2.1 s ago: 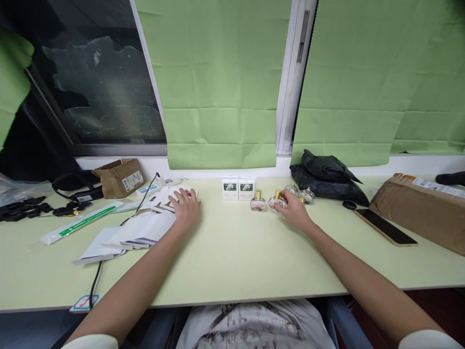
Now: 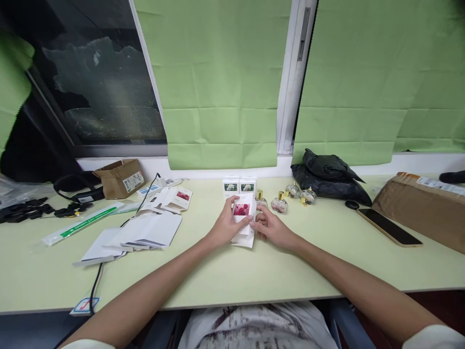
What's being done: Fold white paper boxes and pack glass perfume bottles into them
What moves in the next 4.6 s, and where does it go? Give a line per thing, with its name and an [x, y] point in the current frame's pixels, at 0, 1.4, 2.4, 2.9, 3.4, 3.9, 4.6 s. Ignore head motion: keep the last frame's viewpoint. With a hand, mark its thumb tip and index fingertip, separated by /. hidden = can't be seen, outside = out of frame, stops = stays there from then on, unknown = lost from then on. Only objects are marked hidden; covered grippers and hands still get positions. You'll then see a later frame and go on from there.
left hand: [250, 216]/[240, 199] [238, 239]/[244, 217] [238, 234]/[244, 221] [236, 230]/[242, 221] [238, 235]/[242, 222] [237, 231]/[242, 221] [238, 229]/[243, 217]
right hand: [251, 224]/[250, 210] [253, 231]/[246, 214] [254, 234]/[251, 236] [253, 236]/[248, 235] [253, 232]/[250, 234] [251, 232]/[244, 226] [250, 232]/[244, 232]

